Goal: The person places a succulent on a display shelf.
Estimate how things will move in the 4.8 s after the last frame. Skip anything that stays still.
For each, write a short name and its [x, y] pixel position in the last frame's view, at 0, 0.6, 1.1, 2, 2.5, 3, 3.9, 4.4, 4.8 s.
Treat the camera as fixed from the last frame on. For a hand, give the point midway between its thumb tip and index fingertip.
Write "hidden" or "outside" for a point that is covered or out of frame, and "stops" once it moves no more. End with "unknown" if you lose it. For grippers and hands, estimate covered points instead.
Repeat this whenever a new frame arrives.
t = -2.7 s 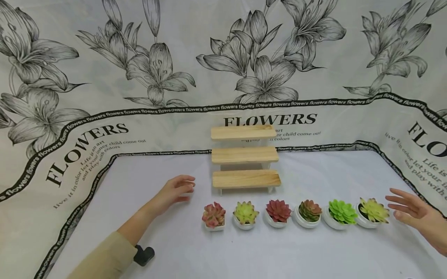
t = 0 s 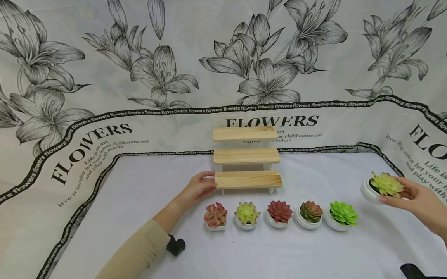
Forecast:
yellow-green succulent in round white pot: [382, 188] [362, 167] [344, 155] [302, 130] [281, 123] [263, 124] [232, 125] stops
right hand: [385, 184] [367, 165] [349, 156] [307, 129] [286, 122] [268, 125] [238, 125] [235, 123] [243, 122]

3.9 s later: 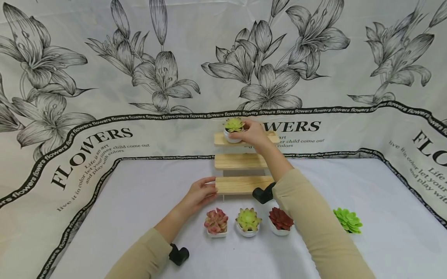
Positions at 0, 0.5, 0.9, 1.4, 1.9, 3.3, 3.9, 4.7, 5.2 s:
right hand: [240, 129] [236, 127] [244, 126] [264, 125] [296, 136] [354, 190] [355, 207] [348, 215] [347, 221]

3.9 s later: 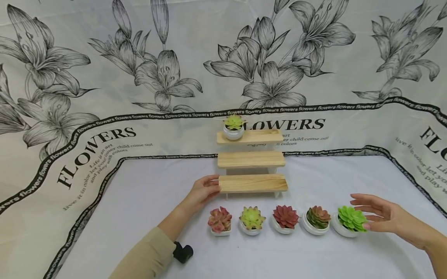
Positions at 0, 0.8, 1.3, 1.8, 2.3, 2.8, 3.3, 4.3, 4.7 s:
bright green succulent in white pot: [350, 221] [350, 221] [352, 222] [355, 210] [352, 179] [328, 150] [304, 135] [274, 127] [267, 127]
right hand: [360, 206] [354, 214] [352, 219] [355, 206] [354, 179] [331, 151] [307, 134] [278, 128] [273, 126]

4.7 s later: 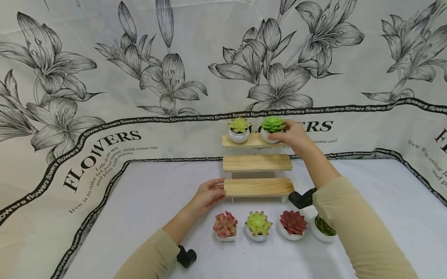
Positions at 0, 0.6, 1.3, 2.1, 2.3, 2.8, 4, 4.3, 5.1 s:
right hand: [279, 129] [278, 128] [297, 129] [328, 154] [333, 168] [335, 194] [332, 222] [331, 223] [330, 219]

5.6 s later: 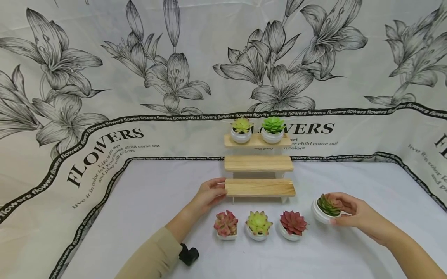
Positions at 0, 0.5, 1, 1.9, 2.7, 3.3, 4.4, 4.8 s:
green and reddish-brown succulent in white pot: [327, 208] [326, 198] [312, 186] [277, 163] [252, 156] [245, 155] stops
right hand: [333, 205] [331, 194] [318, 183] [283, 161] [259, 156] [252, 154] [265, 163] [270, 172]

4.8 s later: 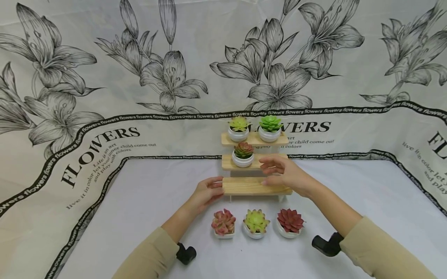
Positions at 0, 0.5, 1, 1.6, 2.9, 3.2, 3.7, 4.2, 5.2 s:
dark red succulent in white pot: [290, 222] [290, 222] [290, 222] [290, 222] [290, 222] [290, 223] [289, 219] [294, 203] [293, 172]
right hand: [268, 170] [283, 183] [298, 199] [301, 213] [295, 223] [294, 223] [293, 218] [299, 201] [299, 171]

